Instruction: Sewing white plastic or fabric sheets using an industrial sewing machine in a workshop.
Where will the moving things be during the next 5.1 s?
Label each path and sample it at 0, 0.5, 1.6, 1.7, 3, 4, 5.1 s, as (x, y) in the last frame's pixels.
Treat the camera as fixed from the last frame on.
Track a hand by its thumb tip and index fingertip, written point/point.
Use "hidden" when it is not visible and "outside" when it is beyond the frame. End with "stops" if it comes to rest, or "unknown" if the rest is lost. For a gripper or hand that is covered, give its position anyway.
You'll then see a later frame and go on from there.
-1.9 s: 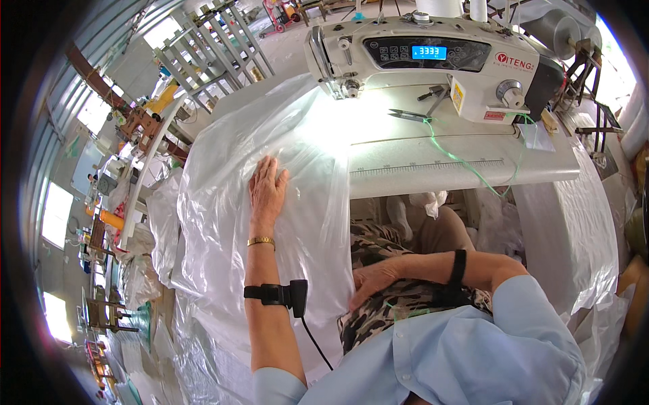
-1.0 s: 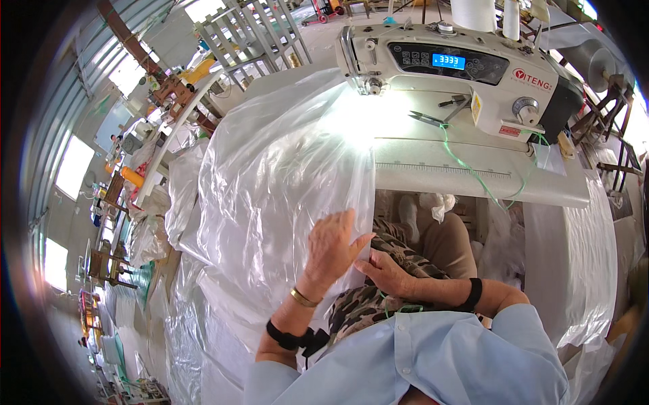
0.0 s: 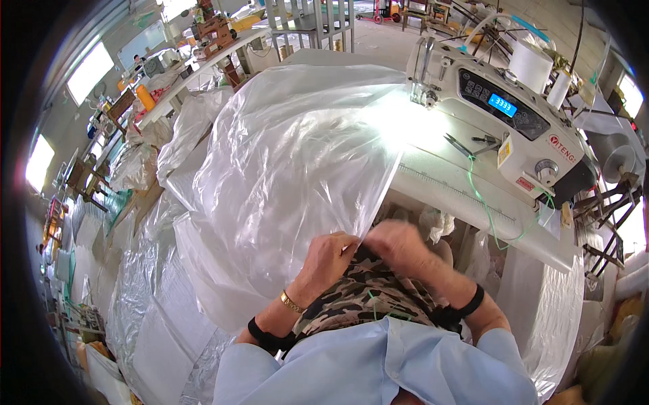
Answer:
white woven bag with clear plastic liner: (289, 187) (295, 173) (306, 132) (304, 133) (298, 150) (305, 147) (297, 153)
left hand: (356, 246)/(358, 237) (351, 258)/(357, 240) (389, 156)/(387, 155) (390, 153)/(389, 151) (327, 135)/(322, 121) (325, 135)/(321, 121) unknown
right hand: (372, 246)/(370, 241) (402, 145)/(410, 139) (402, 146)/(405, 143) (403, 146)/(406, 143) (312, 249)/(307, 252) (313, 202)/(309, 204) (316, 202)/(315, 204)

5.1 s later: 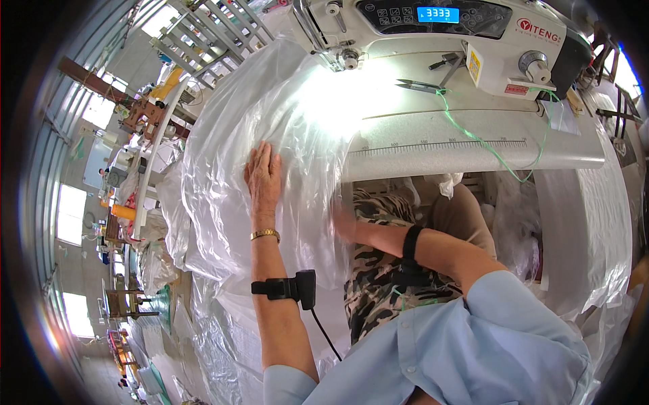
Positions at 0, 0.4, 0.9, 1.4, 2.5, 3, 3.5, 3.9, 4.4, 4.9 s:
white woven bag with clear plastic liner: (266, 187) (278, 186) (280, 213) (279, 222) (278, 235) (274, 223) (272, 181) (262, 173) (255, 175) (253, 173)
right hand: (311, 222)/(312, 222) (376, 281)/(368, 279) (377, 274)/(367, 277) (376, 279)/(375, 277) (385, 285)/(381, 281) (359, 126)/(363, 109) (356, 132)/(360, 115) (356, 136)/(356, 113) (362, 127)/(356, 113) (369, 119)/(365, 102)

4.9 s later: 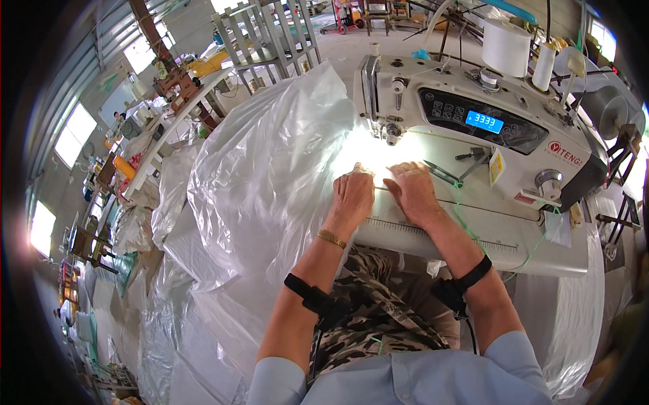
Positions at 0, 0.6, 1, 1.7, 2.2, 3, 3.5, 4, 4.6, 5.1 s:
white woven bag with clear plastic liner: (266, 197) (263, 201) (258, 202) (256, 202) (253, 218) (265, 268) (276, 270) (268, 263) (220, 307) (200, 319)
metal thread snips on green string: (442, 174) (416, 175) (409, 180) (373, 167) (436, 171) stops
left hand: (369, 181)/(365, 183) (356, 164)/(356, 164) (337, 163)/(337, 163) (341, 171)/(340, 165) (348, 158)/(341, 171) (306, 349)/(279, 345) (332, 334)/(332, 325) (275, 341)/(275, 338) (265, 380)/(281, 364) (65, 265)/(68, 241)
right hand: (387, 187)/(389, 169) (413, 182)/(420, 174) (405, 183)/(413, 182) (374, 174)/(380, 172) (390, 179)/(390, 159) (339, 187)/(345, 172) (341, 185)/(348, 168) (338, 185)/(349, 169) (217, 334)/(207, 322) (255, 277)/(249, 271)

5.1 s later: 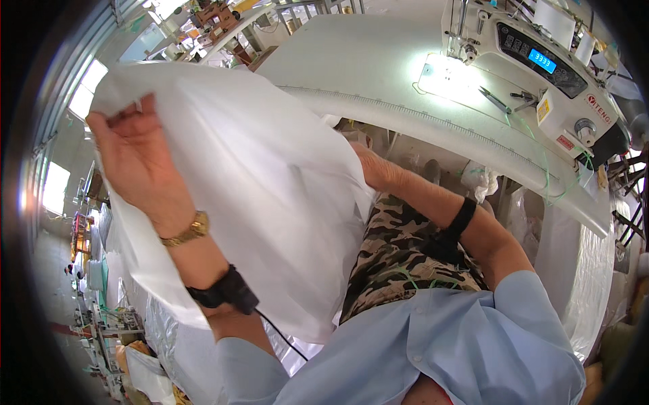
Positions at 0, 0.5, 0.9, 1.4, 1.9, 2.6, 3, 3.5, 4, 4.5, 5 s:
white woven bag with clear plastic liner: (259, 197) (239, 213) (273, 206) (257, 211) (273, 185) (316, 163) (380, 184) (438, 206) (424, 176) (416, 183) (453, 188)
right hand: (327, 158)/(311, 162) (334, 160)/(334, 157) (283, 87)/(299, 91) (313, 166)/(329, 160) (381, 94)/(380, 89) (411, 112)/(408, 99) (525, 270)/(515, 237) (467, 209)/(475, 202) (464, 231)/(466, 231) (460, 235)/(459, 239) (487, 217)/(497, 217)

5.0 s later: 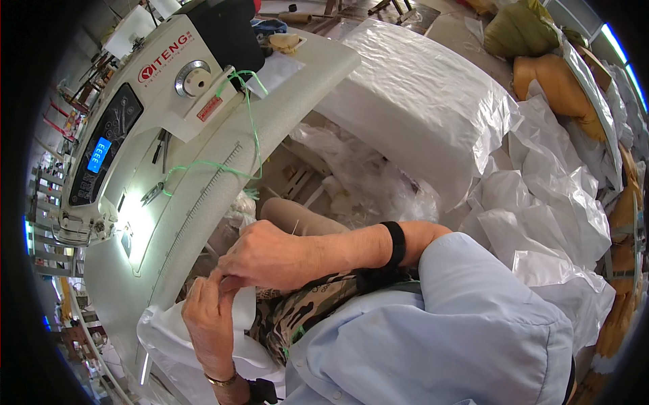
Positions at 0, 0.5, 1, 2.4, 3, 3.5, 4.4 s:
white woven bag with clear plastic liner: (193, 349) (192, 348) (193, 346) (195, 364) (205, 358) (195, 366) (191, 371)
white woven plastic sheet: (421, 96) (421, 96) (421, 96) (408, 106) (357, 165) (322, 186) (335, 189)
left hand: (232, 290)/(211, 270) (255, 288)/(247, 290) (264, 289)/(257, 287) (274, 301)/(266, 301) (320, 277)/(261, 236) (239, 276)/(257, 284) (236, 298)/(229, 294)
right hand: (241, 282)/(245, 269) (321, 212)/(319, 207) (466, 135)/(477, 127) (394, 157)/(388, 140) (303, 209)/(303, 227) (307, 209)/(331, 218) (312, 249)/(331, 244)

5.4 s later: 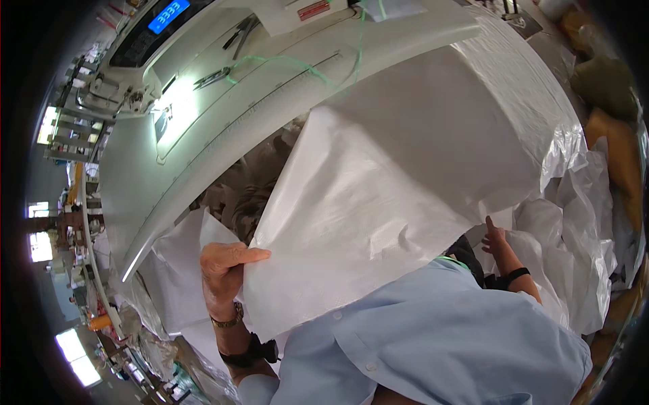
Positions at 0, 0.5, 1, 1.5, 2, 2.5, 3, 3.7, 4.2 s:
white woven bag with clear plastic liner: (182, 278) (188, 288) (184, 276) (181, 277) (182, 281) (181, 285) (179, 304) (177, 319) (171, 329)
white woven plastic sheet: (396, 182) (376, 193) (363, 197) (335, 195) (333, 195) (333, 194) (342, 204) (453, 163) (285, 206)
left hand: (256, 261)/(267, 251) (256, 272)/(272, 267) (252, 267)/(262, 262) (252, 268)/(252, 263) (254, 271)/(256, 263) (250, 276)/(250, 259) (249, 292)/(247, 282) (225, 287)/(223, 266) (203, 220)/(162, 190)
right hand: (488, 215)/(485, 229) (482, 198)/(478, 194) (421, 171)/(427, 164) (363, 258)/(364, 249) (352, 251)/(350, 243) (384, 157)/(389, 168) (434, 114)/(424, 113) (513, 57)/(507, 41) (234, 260)/(215, 250)

